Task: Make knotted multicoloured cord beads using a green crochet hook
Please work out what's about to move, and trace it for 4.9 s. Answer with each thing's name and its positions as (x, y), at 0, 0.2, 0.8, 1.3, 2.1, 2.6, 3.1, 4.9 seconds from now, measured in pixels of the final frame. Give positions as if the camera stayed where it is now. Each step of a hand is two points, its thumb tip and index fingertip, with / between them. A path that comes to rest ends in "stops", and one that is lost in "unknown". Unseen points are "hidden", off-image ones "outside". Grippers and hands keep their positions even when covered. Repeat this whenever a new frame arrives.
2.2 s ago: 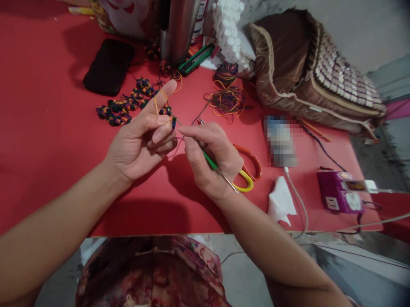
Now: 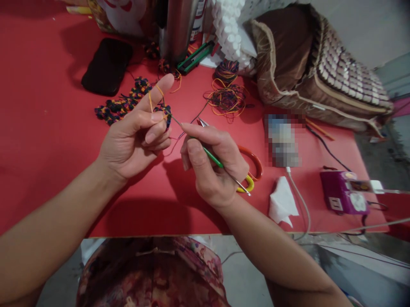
multicoloured cord with partly knotted bead: (167, 120) (165, 119) (157, 120) (154, 123) (166, 123) (165, 123) (155, 120) (164, 124)
left hand: (167, 110)/(169, 75) (162, 109)/(169, 74) (152, 101)/(168, 72) (149, 102)/(166, 81) (166, 117)/(182, 89) (159, 117)/(177, 86) (148, 109)/(172, 81) (162, 116)/(179, 91)
right hand: (187, 147)/(179, 127) (188, 147)/(178, 128) (190, 147)/(173, 133) (187, 151)/(170, 140) (183, 151)/(178, 127) (180, 152)/(176, 127) (180, 154)/(169, 135) unknown

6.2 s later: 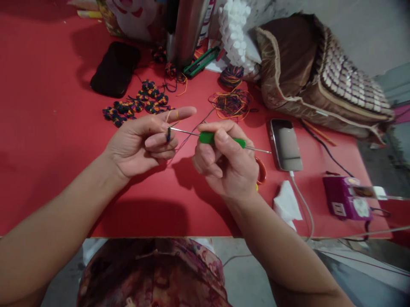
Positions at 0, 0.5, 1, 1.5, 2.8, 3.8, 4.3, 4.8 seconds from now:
green crochet hook: (222, 141) (218, 135) (224, 137) (223, 136) (224, 137) (224, 155) (221, 147) (187, 136)
multicoloured cord with partly knotted bead: (168, 134) (182, 130) (176, 124) (172, 123) (188, 134) (190, 144) (190, 135) (167, 122)
left hand: (173, 128)/(192, 112) (181, 123)/(191, 103) (180, 113)/(190, 87) (170, 114)/(184, 79) (189, 127)/(202, 106) (196, 142)/(208, 114) (187, 129)/(199, 115) unknown
right hand: (215, 124)/(202, 129) (218, 119)/(205, 123) (218, 121)/(205, 121) (217, 117)/(205, 122) (219, 110)/(205, 123) (193, 137)/(186, 137) (194, 128)/(190, 120) (163, 132)/(177, 115)

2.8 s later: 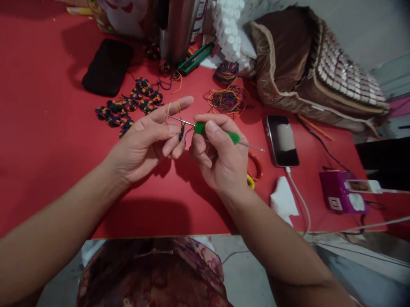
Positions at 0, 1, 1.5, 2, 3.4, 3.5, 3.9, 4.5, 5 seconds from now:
green crochet hook: (217, 134) (217, 152) (214, 144) (180, 134) (186, 146) (188, 151) (186, 170) (187, 167) (194, 161)
multicoloured cord with partly knotted bead: (181, 132) (183, 143) (183, 133) (159, 121) (170, 130) (172, 134) (173, 142) (173, 139) (176, 138)
left hand: (181, 125)/(195, 103) (189, 140)/(201, 111) (179, 127)/(191, 113) unknown
right hand: (210, 107)/(197, 120) (185, 135)/(178, 135) (186, 126)/(183, 118) (154, 130)/(170, 113) (168, 170)/(176, 120) (167, 170)/(173, 122) (161, 172)/(157, 136) (163, 166)/(156, 135) (170, 157)/(163, 127)

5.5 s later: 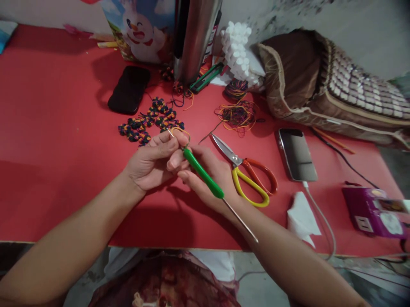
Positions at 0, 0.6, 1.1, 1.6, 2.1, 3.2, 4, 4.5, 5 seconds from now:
green crochet hook: (204, 174) (173, 127) (202, 165) (219, 175) (208, 166) (199, 163) (225, 159) (236, 158) (241, 160)
multicoloured cord with partly knotted bead: (183, 148) (150, 114) (181, 144) (200, 153) (191, 146) (185, 143) (192, 154) (188, 152) (189, 147)
left hand: (192, 133)/(182, 140) (143, 115)/(143, 108) (184, 133)/(184, 135) (203, 148)/(209, 140) (199, 137)/(197, 140) (190, 139)/(191, 138) (194, 149)/(208, 134) (191, 143)/(205, 128) (197, 138)/(202, 127)

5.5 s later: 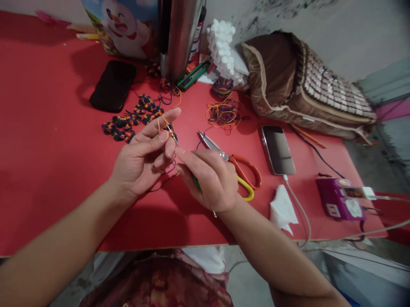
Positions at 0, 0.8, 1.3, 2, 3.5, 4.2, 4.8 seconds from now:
green crochet hook: (194, 177) (206, 160) (219, 147) (209, 147) (209, 148) (199, 157) (203, 154)
multicoloured cord with partly knotted bead: (174, 138) (172, 137) (175, 154) (180, 137) (179, 139) (174, 139) (168, 136)
left hand: (175, 129)/(179, 112) (174, 129)/(177, 115) (172, 143)/(188, 133) (177, 136)/(179, 115) (174, 132)/(181, 110) (168, 137)/(175, 109) (161, 135)/(171, 109)
right hand: (179, 167)/(168, 154) (186, 151)/(182, 148) (205, 137)/(206, 143) (204, 134)/(198, 136) (206, 133)/(196, 136) (186, 152)/(182, 141) (193, 147)/(188, 139)

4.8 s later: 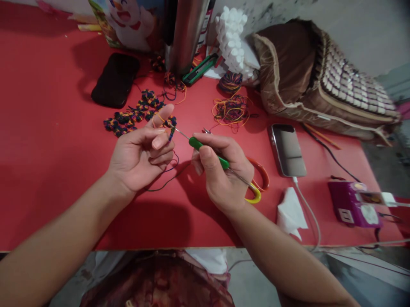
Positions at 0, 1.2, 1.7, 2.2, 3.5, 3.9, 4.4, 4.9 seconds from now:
green crochet hook: (209, 153) (214, 157) (221, 157) (210, 150) (206, 162) (210, 161) (214, 159) (217, 157)
multicoloured cord with partly knotted bead: (172, 133) (160, 140) (155, 155) (176, 154) (184, 153) (185, 151) (188, 147) (190, 145)
left hand: (164, 133)/(175, 104) (154, 130)/(172, 113) (152, 140)/(172, 134) (175, 149)/(193, 136) (185, 153)/(200, 138) (180, 147)/(201, 136) (174, 150)/(204, 132) (172, 105)/(202, 135)
right hand: (199, 146)/(193, 137) (200, 150)/(191, 143) (214, 154)/(205, 149) (209, 137)/(198, 143) (183, 155)/(177, 146) (183, 152)/(181, 147) (186, 152)/(186, 144) (188, 149)/(189, 141)

